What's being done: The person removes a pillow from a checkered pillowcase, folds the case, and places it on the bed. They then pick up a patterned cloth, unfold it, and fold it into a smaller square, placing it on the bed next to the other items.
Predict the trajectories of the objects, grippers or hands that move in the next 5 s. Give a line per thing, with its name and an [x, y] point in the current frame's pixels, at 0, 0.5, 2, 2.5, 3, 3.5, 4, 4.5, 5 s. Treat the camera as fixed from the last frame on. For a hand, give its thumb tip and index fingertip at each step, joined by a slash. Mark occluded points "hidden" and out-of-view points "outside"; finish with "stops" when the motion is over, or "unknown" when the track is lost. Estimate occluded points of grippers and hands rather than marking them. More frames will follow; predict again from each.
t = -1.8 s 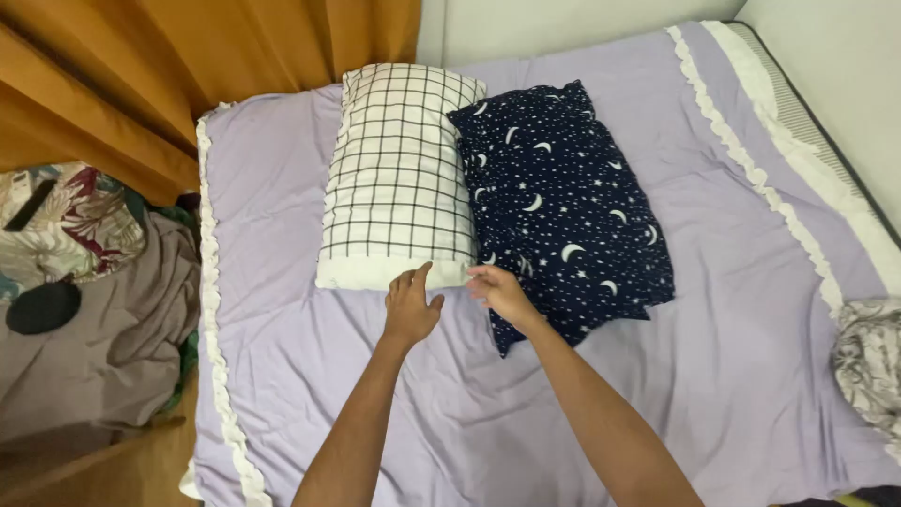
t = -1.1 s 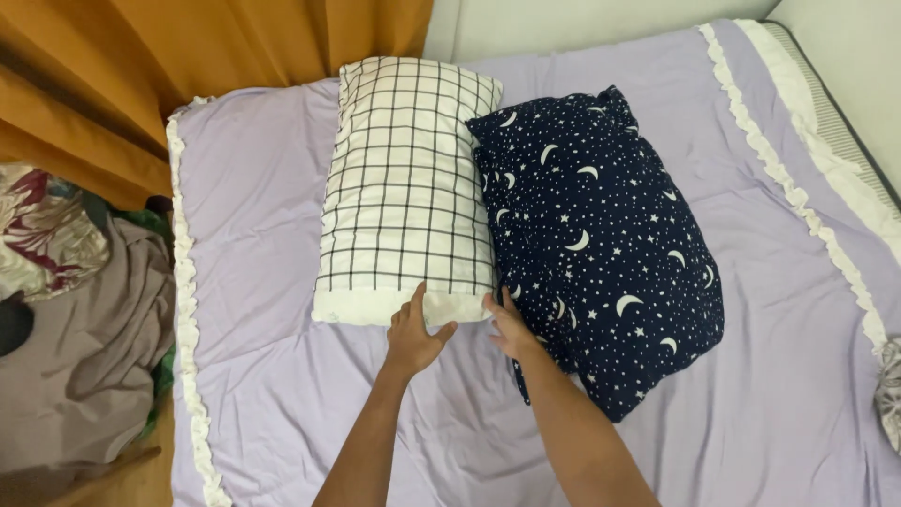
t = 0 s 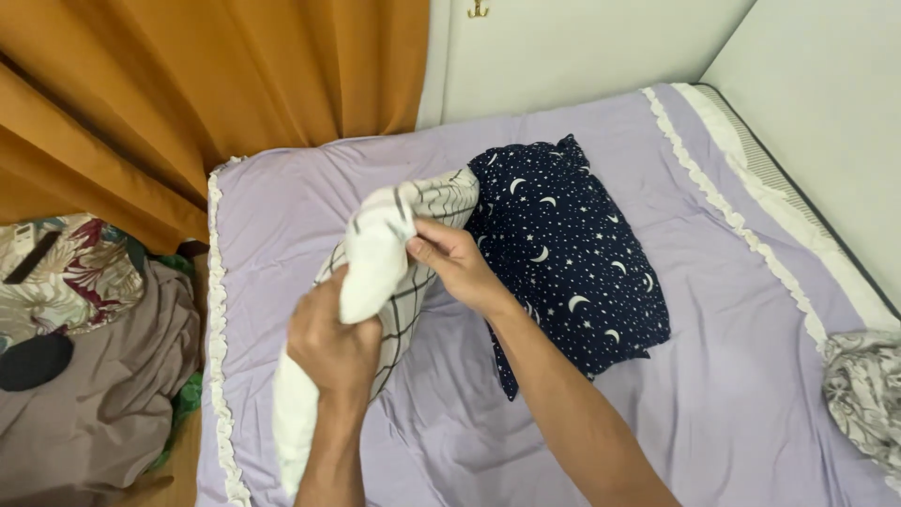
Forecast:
white pillow with green logos: [359, 303] [330, 411] [827, 398] [830, 408] outside outside outside outside outside
white checkered pillowcase: [408, 268] [434, 420] [831, 457] [834, 472] outside outside outside outside [874, 463]
left hand: [354, 296]/[346, 268] [395, 390]/[442, 335] [900, 400]/[896, 366] [891, 378]/[894, 365] outside outside outside outside [886, 358]/outside
right hand: [409, 244]/[395, 222] [474, 321]/[482, 267] outside [899, 447]/outside outside outside outside outside outside

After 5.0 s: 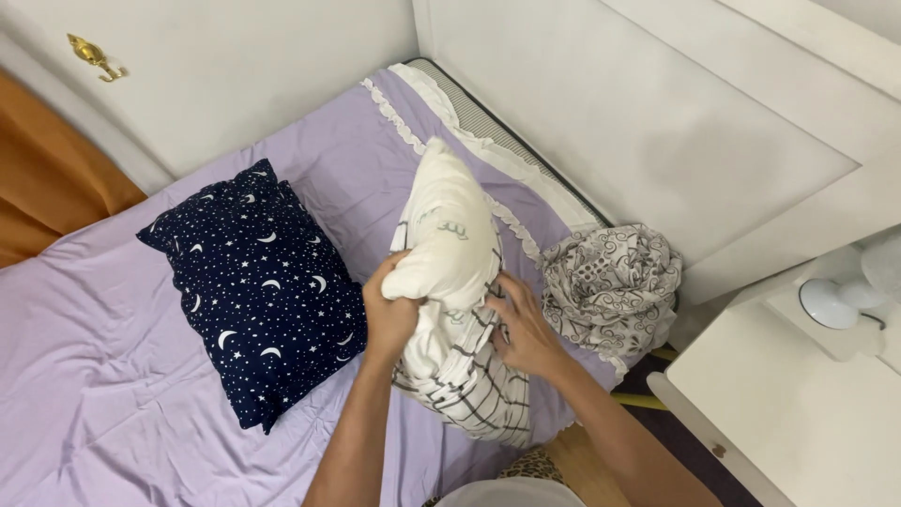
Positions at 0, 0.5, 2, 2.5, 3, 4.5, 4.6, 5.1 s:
white pillow with green logos: [448, 261] [455, 241] [418, 261] [407, 272] [393, 259] [469, 216] [468, 216] [433, 193]
white checkered pillowcase: [465, 373] [444, 340] [482, 349] [473, 349] [469, 349] [464, 348] [456, 348] [444, 347]
left hand: [415, 289]/[417, 254] [339, 222]/[347, 219] [512, 286]/[501, 217] [472, 293]/[477, 248] [465, 285]/[472, 250] [449, 268]/[427, 250] [430, 262]/[419, 250] [367, 239]/[383, 227]
right hand: [500, 332]/[484, 298] [508, 335]/[504, 329] [519, 331]/[513, 328] [502, 350]/[505, 345] [513, 309]/[501, 282] [488, 314]/[482, 301] [481, 313]/[474, 286] [529, 301]/[519, 273]

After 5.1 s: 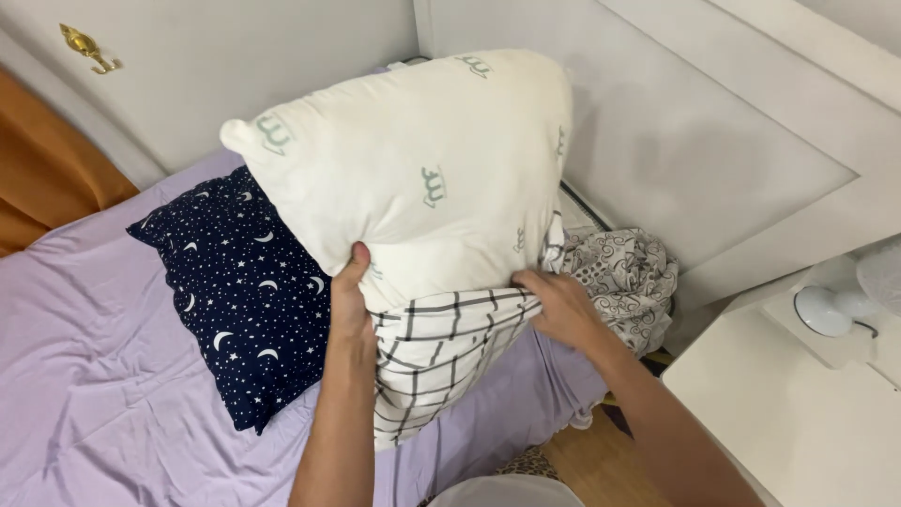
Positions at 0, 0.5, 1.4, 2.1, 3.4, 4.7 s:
white pillow with green logos: [429, 197] [450, 238] [450, 270] [454, 240] [436, 278] [416, 297]
white checkered pillowcase: [439, 352] [493, 378] [500, 404] [553, 372] [567, 396] [563, 380]
left hand: [362, 243]/[379, 231] [453, 285]/[392, 239] [494, 366]/[512, 356] [471, 274]/[458, 308] [493, 353]/[482, 276] [496, 351]/[482, 289]
right hand: [524, 306]/[514, 278] [519, 314]/[499, 293] [541, 332]/[528, 294] [504, 333]/[492, 312] [488, 330]/[482, 323] [487, 315]/[501, 318]

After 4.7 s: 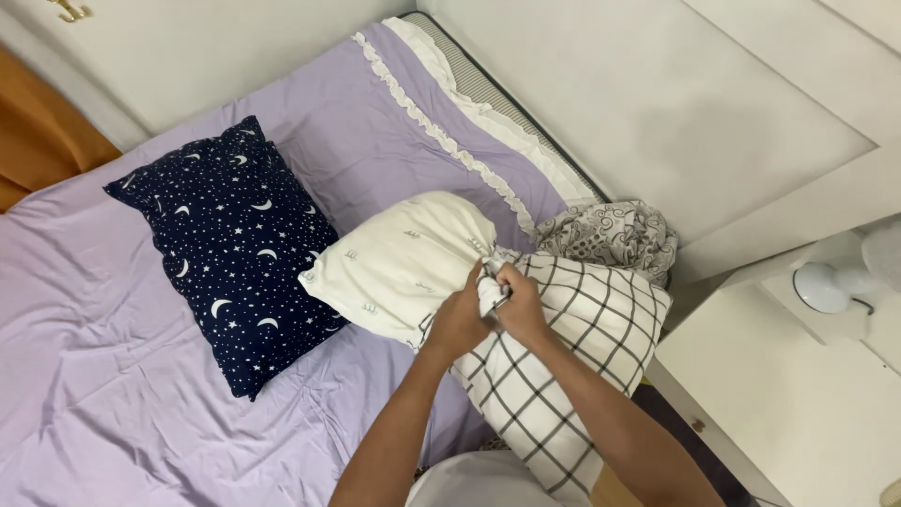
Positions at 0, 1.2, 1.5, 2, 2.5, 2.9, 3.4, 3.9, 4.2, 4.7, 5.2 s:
white pillow with green logos: [415, 268] [457, 176] [430, 209] [412, 244] [412, 251] [405, 252] [418, 248] [424, 240] [423, 229] [433, 234] [409, 236]
white checkered pillowcase: [563, 352] [603, 295] [573, 306] [534, 340] [536, 344] [522, 335] [533, 309] [558, 281] [553, 264] [547, 268] [545, 264]
left hand: [497, 323]/[484, 261] [484, 278]/[492, 232] [461, 271]/[475, 254] [416, 283]/[419, 269] [481, 302]/[500, 273] [471, 292]/[471, 290] [455, 244]/[459, 239] [545, 275]/[558, 227] [495, 229]/[523, 205] [438, 215]/[435, 198] [485, 239]/[516, 198]
right hand: [488, 287]/[502, 290] [498, 269]/[509, 228] [515, 283]/[501, 265] [505, 314]/[511, 293] [521, 294]/[510, 280] [522, 345]/[493, 313] [585, 326]/[557, 318] [583, 284]/[568, 272] [587, 259]/[574, 248] [550, 262]/[567, 248] [545, 263]/[553, 260]

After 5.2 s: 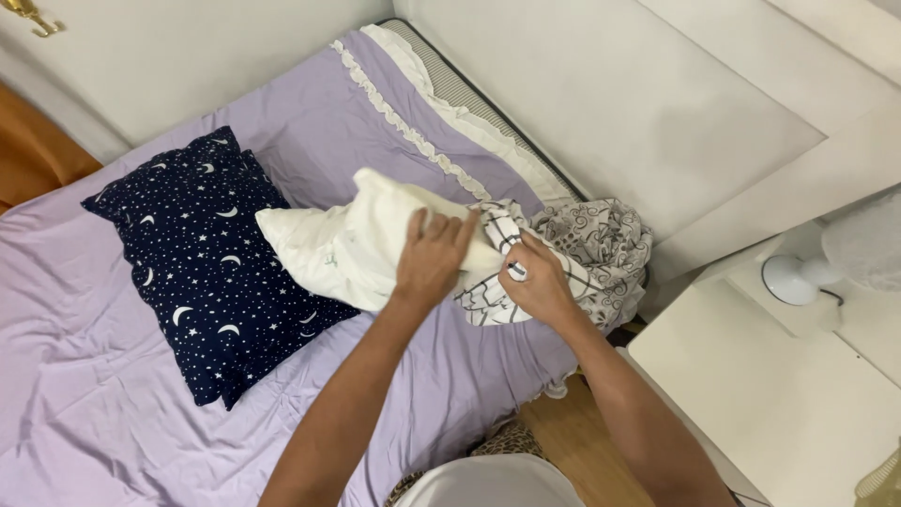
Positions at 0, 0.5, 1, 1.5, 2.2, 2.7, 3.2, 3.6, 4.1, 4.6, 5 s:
white pillow with green logos: [373, 246] [395, 226] [395, 244] [398, 271] [399, 350] [415, 287] [338, 140] [338, 149] stops
white checkered pillowcase: [507, 270] [566, 242] [590, 217] [592, 263] [585, 258] [585, 258] [585, 258] [585, 258] [585, 258] [583, 243] [462, 284]
left hand: [447, 247]/[473, 206] [381, 224]/[381, 195] [394, 242]/[400, 212] [434, 290]/[428, 252] [369, 376]/[318, 394] [347, 293]/[338, 273] [279, 152]/[211, 119] [383, 224]/[351, 196] [465, 304]/[457, 286] [479, 308]/[474, 290] [389, 287]/[377, 289]
right hand: [504, 270]/[512, 266] [608, 227]/[617, 224] [615, 216]/[624, 218] [573, 241]/[565, 244] [459, 361]/[441, 335] [475, 298]/[462, 261] [419, 158]/[435, 109] [467, 218]/[466, 195] [580, 293]/[585, 276] [555, 261]/[543, 249] [530, 256]/[514, 251]

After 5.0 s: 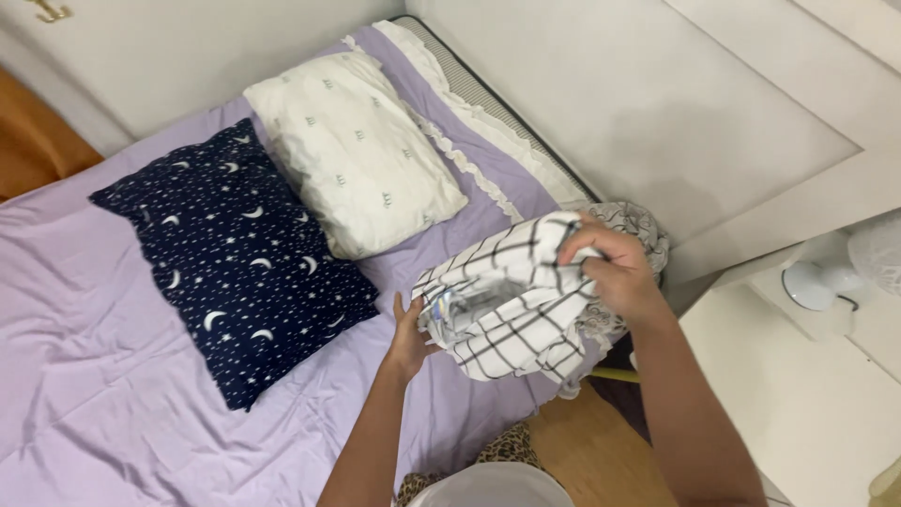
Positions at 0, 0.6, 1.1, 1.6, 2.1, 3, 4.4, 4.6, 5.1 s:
white checkered pillowcase: [510, 299] [431, 311] [447, 307] [491, 348] [524, 292] [477, 288] [506, 230] [490, 207] [469, 218]
left hand: [420, 295]/[403, 295] [303, 316]/[309, 292] [311, 268]/[328, 243] [520, 311]/[554, 266] [432, 250]/[457, 203] [462, 194]/[483, 185] [288, 176]/[302, 159] [288, 181]/[320, 165] [268, 168]/[284, 171]
right hand: [584, 272]/[570, 267] [562, 306]/[562, 246] [582, 298]/[580, 279] [507, 300]/[516, 263] [660, 246]/[657, 232] [524, 308]/[530, 278] [703, 149]/[690, 126] [723, 107]/[715, 88] [707, 145]/[697, 133]

